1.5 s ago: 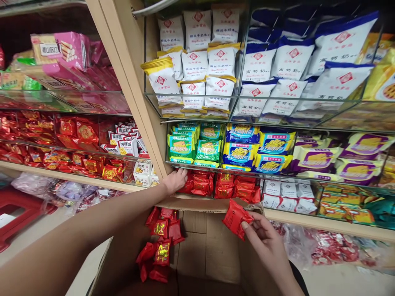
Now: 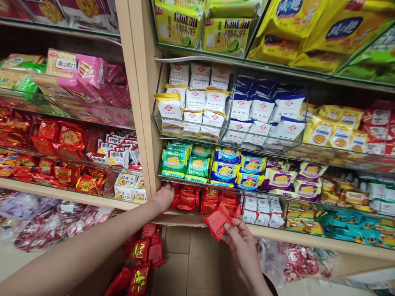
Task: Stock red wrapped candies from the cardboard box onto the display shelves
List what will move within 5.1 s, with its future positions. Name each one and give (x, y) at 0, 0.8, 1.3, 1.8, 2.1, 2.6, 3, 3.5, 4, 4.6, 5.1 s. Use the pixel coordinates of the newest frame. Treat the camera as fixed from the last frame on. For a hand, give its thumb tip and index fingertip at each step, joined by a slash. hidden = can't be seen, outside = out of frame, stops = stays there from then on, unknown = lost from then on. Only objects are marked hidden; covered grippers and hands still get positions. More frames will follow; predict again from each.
red wrapped candy: (218, 222) (196, 226) (204, 231) (185, 201) (185, 200) (184, 201) (189, 198) stops
red wrapped candy: hidden hidden hidden hidden hidden hidden hidden hidden hidden (175, 240) (173, 249)
left hand: (171, 194)/(174, 189) (194, 222)/(194, 208) (189, 234)/(191, 212) (180, 209)/(181, 193) (179, 215)/(180, 195) (177, 204)/(182, 189) (177, 200)/(181, 192) (163, 269)/(175, 256) (166, 261)/(166, 267) (168, 223)/(172, 230) (169, 237)/(174, 224)
right hand: (227, 223)/(228, 221) (205, 249)/(196, 248) (205, 234)/(208, 224) (191, 200)/(188, 199) (188, 194)/(188, 195) (189, 194)/(187, 192) (197, 207)/(197, 209) (203, 218)/(204, 223) (203, 220)/(206, 226) (181, 244)/(182, 234) (185, 258)/(179, 247)

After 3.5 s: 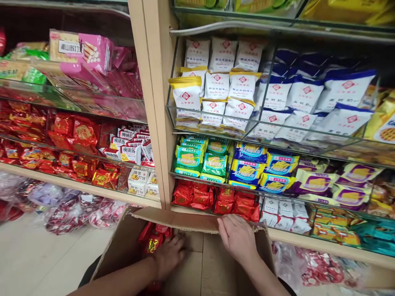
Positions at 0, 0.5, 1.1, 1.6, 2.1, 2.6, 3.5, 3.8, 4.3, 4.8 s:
red wrapped candy: hidden hidden (192, 245) (191, 258) (201, 237) (196, 199) (191, 196) (190, 195) hidden hidden
left hand: (176, 267)/(188, 254) (179, 259)/(179, 265) (184, 227)/(188, 233) (187, 245)/(191, 228) (199, 248)/(197, 237) (190, 195)/(193, 196) unknown
right hand: (220, 220)/(220, 226) (220, 223)/(223, 228) (199, 251)/(198, 239) (204, 268)/(197, 257) (206, 251)/(217, 240) (228, 225)/(226, 225) (233, 226)/(228, 224) stops

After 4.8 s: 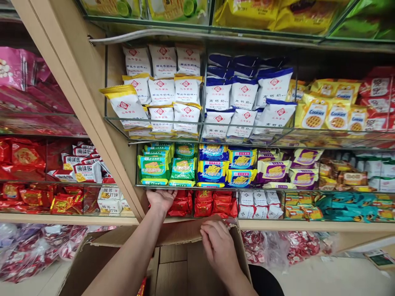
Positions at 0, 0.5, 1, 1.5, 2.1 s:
left hand: (152, 183)/(162, 175) (156, 178)/(161, 169) (156, 178)/(159, 169) (157, 184)/(162, 176) (155, 189)/(161, 183)

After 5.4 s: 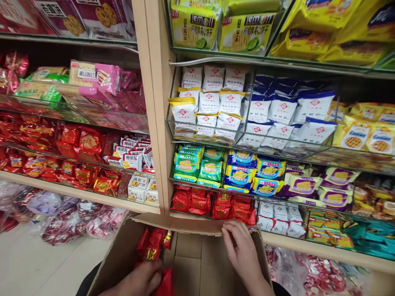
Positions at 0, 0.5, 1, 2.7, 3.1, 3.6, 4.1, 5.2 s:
red wrapped candy: (165, 283) (202, 238) (197, 237) hidden hidden hidden hidden hidden
left hand: (163, 276)/(162, 284) (187, 220)/(192, 230) (197, 233)/(191, 214) (175, 176)/(182, 168) (177, 177)/(180, 167) (178, 176)/(181, 167) (179, 178)/(182, 169) (179, 279)/(179, 267)
right hand: (225, 235)/(221, 231) (205, 247)/(203, 235) (209, 244)/(212, 231) (222, 228)/(220, 227) (223, 228)/(219, 227) (223, 228)/(220, 226) (223, 229)/(220, 227) (217, 239)/(213, 232)

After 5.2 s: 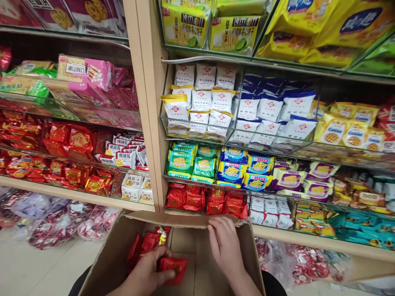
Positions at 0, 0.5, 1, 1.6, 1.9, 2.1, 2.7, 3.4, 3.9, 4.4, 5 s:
red wrapped candy: (172, 270) (197, 235) (210, 230) (219, 212) (213, 207) (194, 204) (178, 195) hidden hidden hidden hidden
left hand: (174, 273)/(174, 261) (189, 231)/(193, 226) (183, 221)/(187, 210) (173, 206)/(183, 193) (174, 203)/(181, 188) (172, 199)/(180, 187) (170, 212)/(179, 197) (181, 205)/(181, 197) (179, 206)/(182, 199) (182, 209)/(187, 199) (149, 286)/(160, 272)
right hand: (211, 232)/(207, 226) (202, 238)/(204, 230) (213, 237)/(216, 228) (222, 217)/(225, 216) (216, 210)/(220, 203) (198, 206)/(200, 202) (179, 194)/(182, 191) (196, 212)/(193, 207) (197, 201)/(194, 193) (201, 204)/(197, 202) (201, 226)/(198, 228)

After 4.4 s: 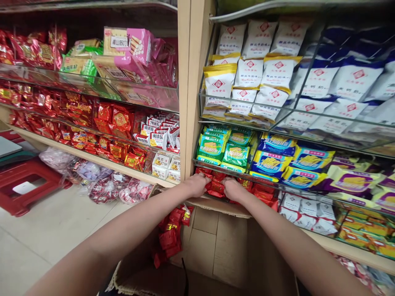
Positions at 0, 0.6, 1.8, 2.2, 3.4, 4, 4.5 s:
red wrapped candy: hidden hidden (208, 219) (213, 224) hidden (213, 189) (214, 185)
left hand: (207, 190)/(211, 182) (175, 247)/(183, 238) (206, 218)/(206, 198) (212, 229)/(209, 207) (206, 213)/(198, 213) (213, 202)/(209, 188) (211, 195)/(212, 175)
right hand: (225, 188)/(221, 186) (228, 209)/(223, 210) (219, 235)/(214, 227) (218, 227)/(219, 216) unknown

